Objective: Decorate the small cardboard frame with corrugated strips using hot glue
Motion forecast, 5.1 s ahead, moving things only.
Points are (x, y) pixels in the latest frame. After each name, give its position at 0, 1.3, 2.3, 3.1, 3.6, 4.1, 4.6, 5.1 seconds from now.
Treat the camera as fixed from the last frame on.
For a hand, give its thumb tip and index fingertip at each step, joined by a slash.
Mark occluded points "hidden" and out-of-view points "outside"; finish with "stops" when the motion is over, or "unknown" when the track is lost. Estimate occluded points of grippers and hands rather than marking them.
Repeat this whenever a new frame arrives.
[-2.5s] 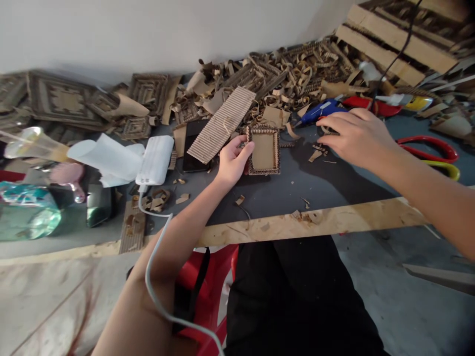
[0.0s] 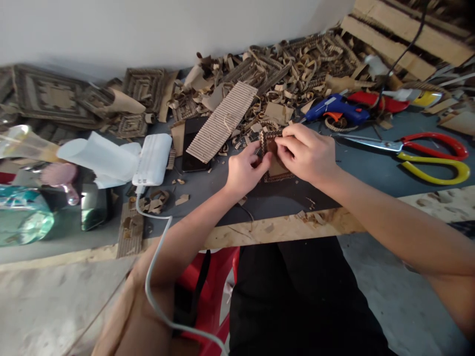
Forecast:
small cardboard frame with corrugated border: (276, 156) (277, 161) (274, 161) (275, 179) (275, 179) stops
left hand: (270, 155)/(267, 146) (270, 157)/(269, 144) (269, 152)/(265, 148) (277, 160)/(276, 162) (276, 162)/(278, 165) (277, 162)/(278, 166) (278, 162)/(276, 168) (277, 166)/(278, 170)
right hand: (281, 145)/(275, 148) (280, 145)/(277, 151) (297, 133)/(276, 118) (281, 171)/(279, 156) (272, 170)/(273, 158) (276, 172)/(272, 158) (281, 170)/(273, 160) (289, 167)/(273, 160)

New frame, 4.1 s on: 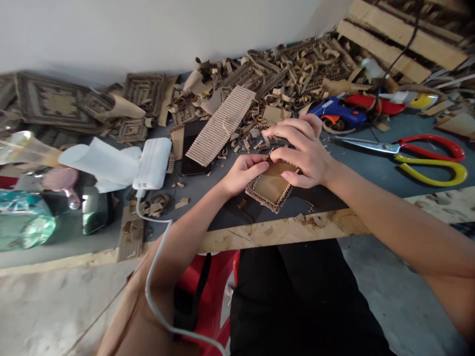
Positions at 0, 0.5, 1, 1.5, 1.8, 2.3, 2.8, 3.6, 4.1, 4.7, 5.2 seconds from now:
small cardboard frame with corrugated border: (273, 182) (273, 183) (274, 186) (273, 187) (273, 186) (273, 184) (272, 184) (270, 182) (270, 182) (271, 154) (272, 156)
left hand: (275, 165)/(276, 169) (275, 165)/(274, 171) (275, 169)/(277, 173) (277, 170)/(278, 174) (276, 169)/(278, 171) (274, 167)/(276, 170) (274, 165)/(275, 171) (273, 163)/(273, 169) (272, 162)/(272, 168) (261, 145)/(261, 154) (267, 156)/(262, 158)
right hand: (275, 175)/(270, 161) (279, 173)/(271, 163) (287, 170)/(271, 163) (283, 172)/(270, 164) (282, 170)/(270, 165) (282, 168)/(269, 163) (283, 168)/(273, 162) (281, 166)/(270, 160) (281, 166)/(272, 159) (295, 127)/(290, 123) (275, 159)/(263, 143)

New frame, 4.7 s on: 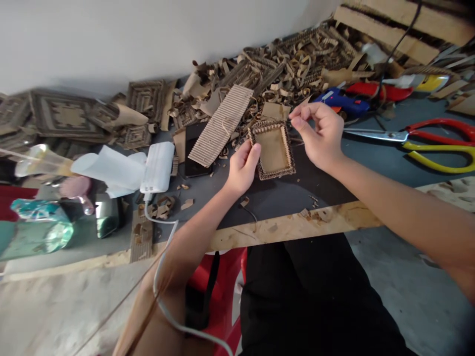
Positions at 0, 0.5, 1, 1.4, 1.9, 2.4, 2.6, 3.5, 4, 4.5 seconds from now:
small cardboard frame with corrugated border: (272, 149) (273, 152) (276, 156) (273, 154) (281, 165) (278, 156) (280, 151) (278, 167) (278, 166) (279, 148)
left hand: (261, 141)/(262, 150) (267, 151)/(263, 155) (269, 150)/(261, 163) (266, 147)/(258, 161) (276, 155)/(263, 167) (264, 147)/(267, 156) (267, 153)/(270, 147) (269, 153)/(268, 146) (269, 152)/(268, 146) (258, 144)/(256, 152)
right hand: (295, 120)/(289, 116) (276, 154)/(263, 139) (276, 155)/(271, 147) (274, 159)/(263, 139) (277, 148)/(273, 148) (297, 130)/(290, 112) (285, 137)/(283, 134) (273, 155)/(284, 157) (275, 150)/(280, 155) (282, 144)/(277, 136)

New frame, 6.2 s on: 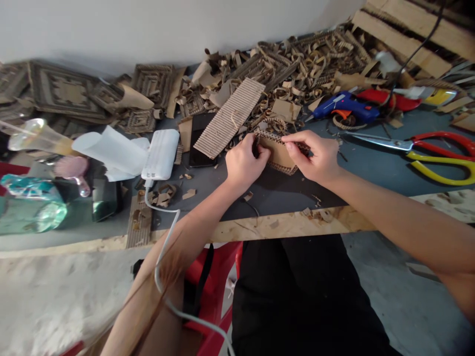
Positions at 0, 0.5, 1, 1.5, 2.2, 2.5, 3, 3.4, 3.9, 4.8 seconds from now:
small cardboard frame with corrugated border: (279, 152) (281, 147) (286, 139) (288, 149) (285, 150) (286, 153) (285, 167) (282, 164) (284, 154) (286, 158)
left hand: (260, 149)/(258, 146) (264, 141)/(264, 137) (272, 139)/(273, 144) (282, 147)/(281, 151) (274, 140)/(274, 146) (277, 141)/(277, 149) (268, 145)/(269, 159) (272, 138)/(265, 157) (282, 149)/(277, 149) (286, 157)/(276, 158)
right hand: (289, 146)/(281, 141) (295, 134)/(291, 130) (292, 136)/(289, 127) (285, 145)/(280, 144) (287, 140)/(282, 142) (286, 142)/(279, 143) (283, 149)/(277, 153) (282, 146)/(278, 149) (286, 137)/(282, 139) (287, 143)/(273, 141)

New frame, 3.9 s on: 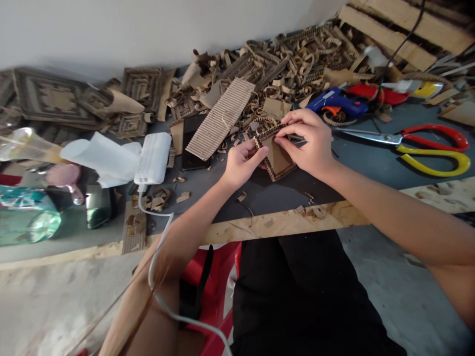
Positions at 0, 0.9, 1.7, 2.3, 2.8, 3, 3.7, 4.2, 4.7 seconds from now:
small cardboard frame with corrugated border: (275, 152) (277, 157) (278, 151) (280, 142) (275, 150) (275, 149) (276, 149) (276, 148) (283, 149)
rectangular corrugated cardboard sheet: (220, 119) (220, 119) (220, 119) (226, 113) (248, 121) (248, 121) (248, 121) (252, 115) (252, 114)
black smartphone: (194, 143) (194, 143) (194, 143) (194, 143) (199, 133) (200, 132) (206, 134) stops
left hand: (271, 147)/(269, 148) (276, 155)/(268, 157) (282, 160)/(274, 159) (233, 129)/(219, 120) (213, 135)/(188, 129) (215, 134)/(191, 128) (191, 135)/(200, 131) (242, 146)/(247, 136) (253, 151)/(258, 141)
right hand: (277, 136)/(273, 138) (277, 141)/(264, 140) (279, 141)/(277, 140) (280, 127)/(280, 130) (273, 134)/(275, 134) (272, 134)/(274, 134) (273, 134)/(277, 135) (272, 131)/(276, 134) (281, 122)/(284, 136)

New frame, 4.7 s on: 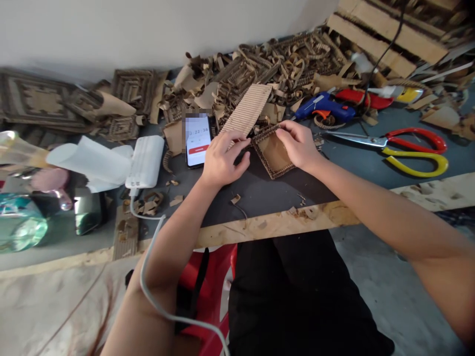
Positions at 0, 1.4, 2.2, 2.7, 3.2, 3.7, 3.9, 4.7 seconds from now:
rectangular corrugated cardboard sheet: (243, 119) (240, 121) (240, 121) (235, 123) stops
left hand: (245, 154)/(250, 144) (247, 151)/(252, 144) (254, 145)/(250, 133) (214, 135)/(187, 129) (214, 129)/(192, 120) (259, 145)/(253, 127) (262, 149)/(252, 131) (268, 154)/(258, 136)
right hand: (272, 127)/(276, 139) (270, 127)/(272, 135) (275, 128)/(276, 137) (271, 127)/(272, 138) (268, 129)/(268, 139) (273, 129)/(270, 115) (270, 136)/(268, 130) (266, 139)/(261, 136)

